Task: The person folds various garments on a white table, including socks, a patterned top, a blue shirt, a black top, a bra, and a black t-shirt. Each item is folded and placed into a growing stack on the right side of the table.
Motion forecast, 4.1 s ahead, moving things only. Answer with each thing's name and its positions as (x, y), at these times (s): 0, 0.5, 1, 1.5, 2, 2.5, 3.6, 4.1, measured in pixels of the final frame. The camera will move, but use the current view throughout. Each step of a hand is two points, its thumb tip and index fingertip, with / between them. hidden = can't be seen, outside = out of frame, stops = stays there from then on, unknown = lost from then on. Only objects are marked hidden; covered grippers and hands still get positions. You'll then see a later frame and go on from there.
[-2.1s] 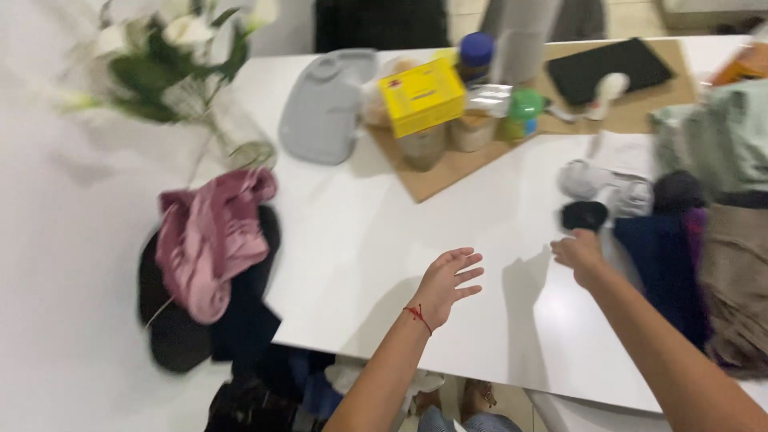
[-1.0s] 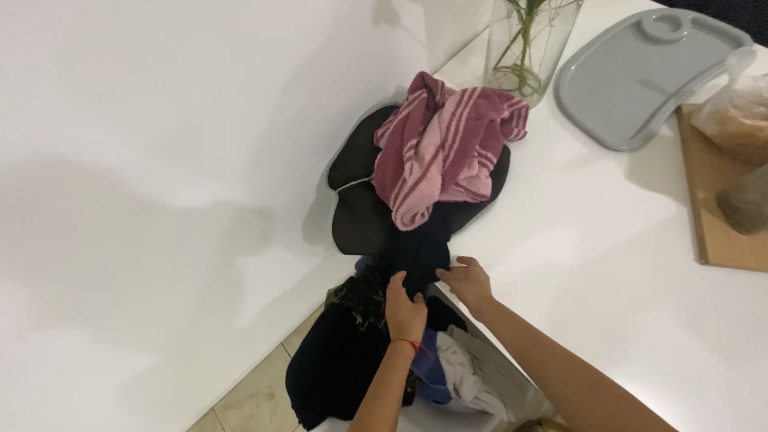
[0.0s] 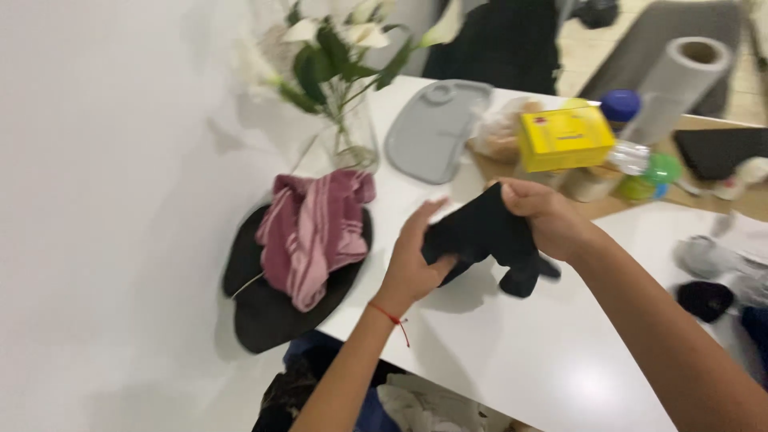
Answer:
black shorts: (486, 234) (648, 309) (674, 282) (661, 299) (688, 287) (673, 295) (767, 367) (731, 279)
left hand: (457, 255)/(444, 203) (510, 296)/(490, 295) (490, 227)/(499, 225) (505, 189)/(504, 200) (466, 180)/(473, 200) (468, 178)/(478, 171) (704, 212)/(720, 189) (745, 231)/(749, 184)
right hand: (502, 192)/(485, 197) (743, 190)/(722, 186) outside (676, 336)/(683, 285) (754, 326)/outside outside outside (682, 207)/(666, 172)

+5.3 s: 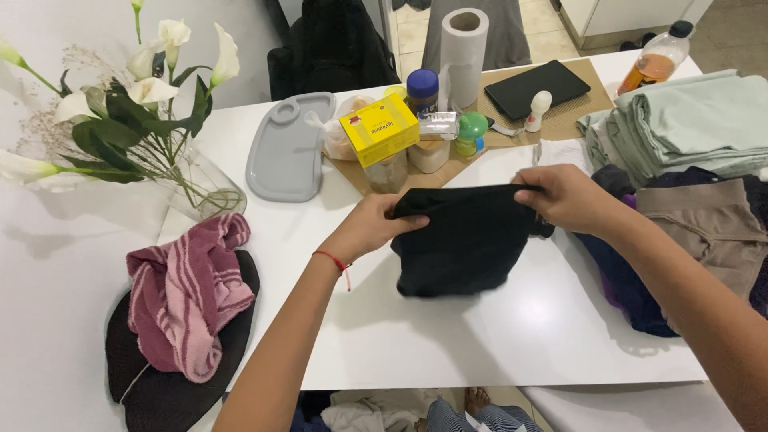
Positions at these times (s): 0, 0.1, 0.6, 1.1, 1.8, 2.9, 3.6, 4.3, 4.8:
black shorts: (462, 238) (458, 253) (461, 228) (466, 290) (500, 276) outside stops
brown and gold patterned boxers: hidden hidden hidden hidden hidden hidden outside outside (246, 425)
left hand: (428, 226)/(419, 219) (416, 210)/(411, 207) (415, 250)/(424, 230) (424, 271)/(425, 268) (470, 264)/(473, 260) (733, 186)/(745, 173) (426, 207)/(429, 202) (270, 389)/(268, 386) (275, 423)/outside
right hand: (517, 193)/(518, 196) (507, 184)/(506, 183) (525, 236)/(522, 231) (494, 250)/(496, 249) (534, 277)/(531, 272) outside (440, 221)/(429, 225) (298, 345)/(293, 348) (298, 366)/(296, 374)

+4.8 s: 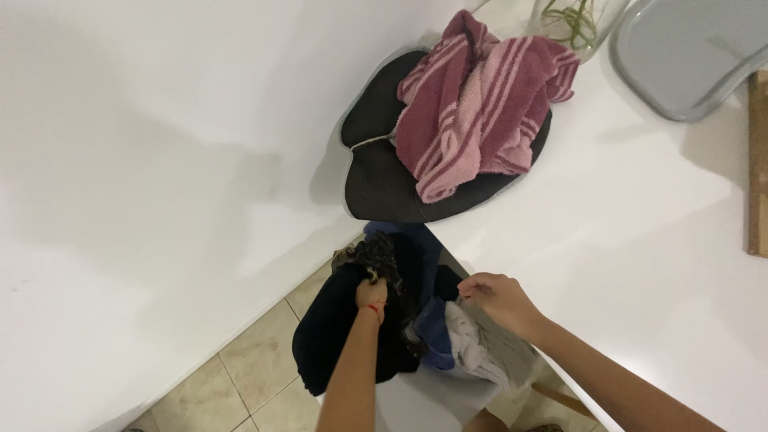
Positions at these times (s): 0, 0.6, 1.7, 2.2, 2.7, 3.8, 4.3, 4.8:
brown and gold patterned boxers: (372, 258) (561, 303) outside outside outside outside outside outside
left hand: (387, 279)/(376, 280) (604, 290)/(560, 261) outside (664, 340)/(680, 361) outside outside outside outside
right hand: (473, 290)/(460, 290) (542, 331)/(555, 305) outside outside outside outside unknown

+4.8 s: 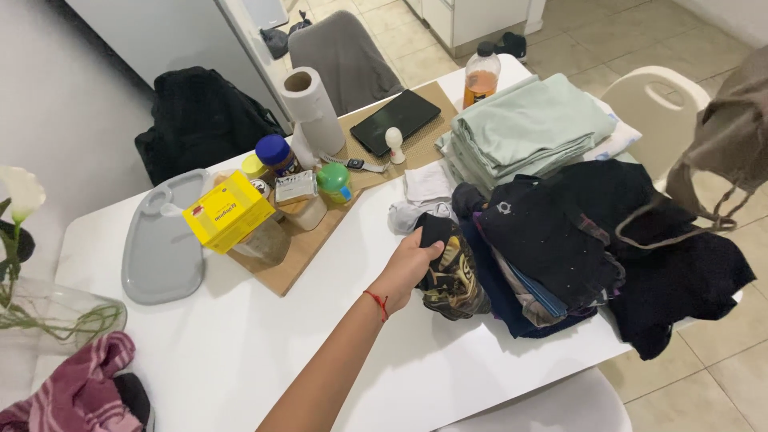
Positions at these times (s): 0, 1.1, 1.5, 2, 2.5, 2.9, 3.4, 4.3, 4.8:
brown and gold patterned boxers: (451, 274) (489, 280) (561, 213) (531, 238) (551, 240) (492, 230) stops
taupe strappy top: (726, 138) (621, 202) (621, 202) (621, 202) (621, 202) (621, 202) hidden hidden hidden
left hand: (449, 242)/(438, 225) (495, 255)/(502, 255) (499, 158)/(499, 144) (457, 184)/(479, 186) (528, 198)/(525, 158) (509, 267)/(500, 224) (379, 320)/(377, 301) outside outside
right hand: (751, 82)/(742, 83) (535, 246)/(480, 220) (602, 210)/(603, 146) (538, 264)/(544, 246) (571, 245)/(632, 229) (508, 265)/(529, 231) (376, 310)/(367, 284) outside outside

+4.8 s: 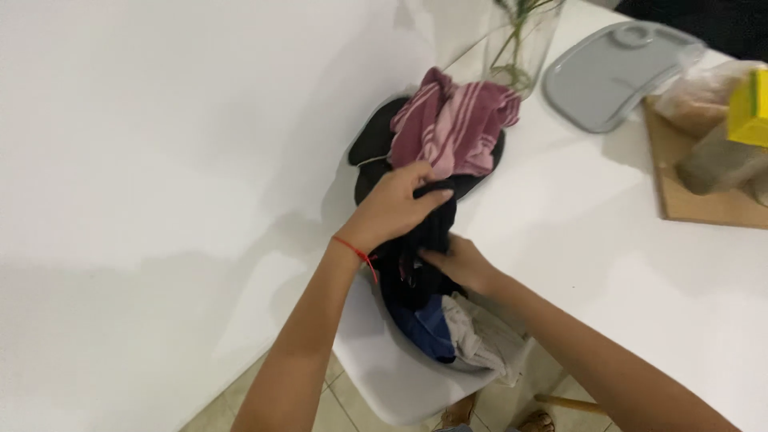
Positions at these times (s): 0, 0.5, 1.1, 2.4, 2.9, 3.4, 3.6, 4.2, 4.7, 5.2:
black t-shirt: (414, 240) (590, 221) (702, 238) (694, 215) outside (702, 331) (655, 317) (612, 292) (635, 289) (729, 280)
left hand: (443, 192)/(435, 189) (450, 113)/(456, 103) (617, 130)/(567, 151) (485, 15)/(497, 1) outside (434, 221)/(439, 235) (460, 188)/(463, 191) (471, 248)/(456, 226) (475, 256)/(462, 260) (532, 71)/(518, 92)
right hand: (417, 254)/(432, 235) (691, 146)/(717, 141) outside outside unknown

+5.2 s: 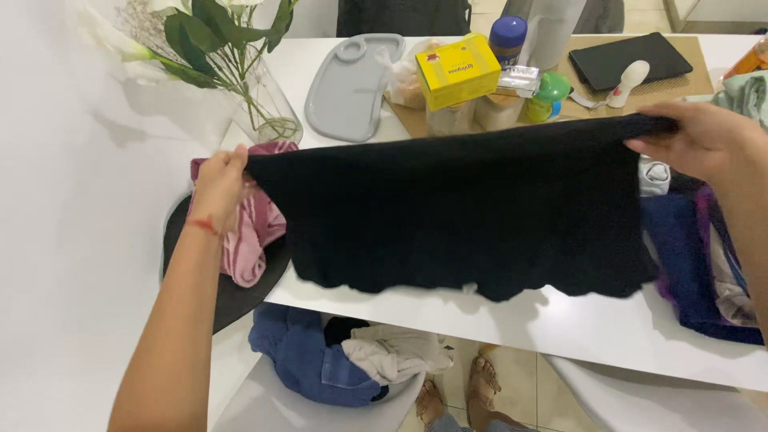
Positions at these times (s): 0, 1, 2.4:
black t-shirt: (462, 214) (462, 290) (423, 269)
left hand: (242, 144)/(244, 165) (302, 279)/(303, 292) (355, 266)/(359, 281)
right hand: (643, 110)/(644, 107) (635, 282)/(625, 280) (386, 290)/(382, 249)

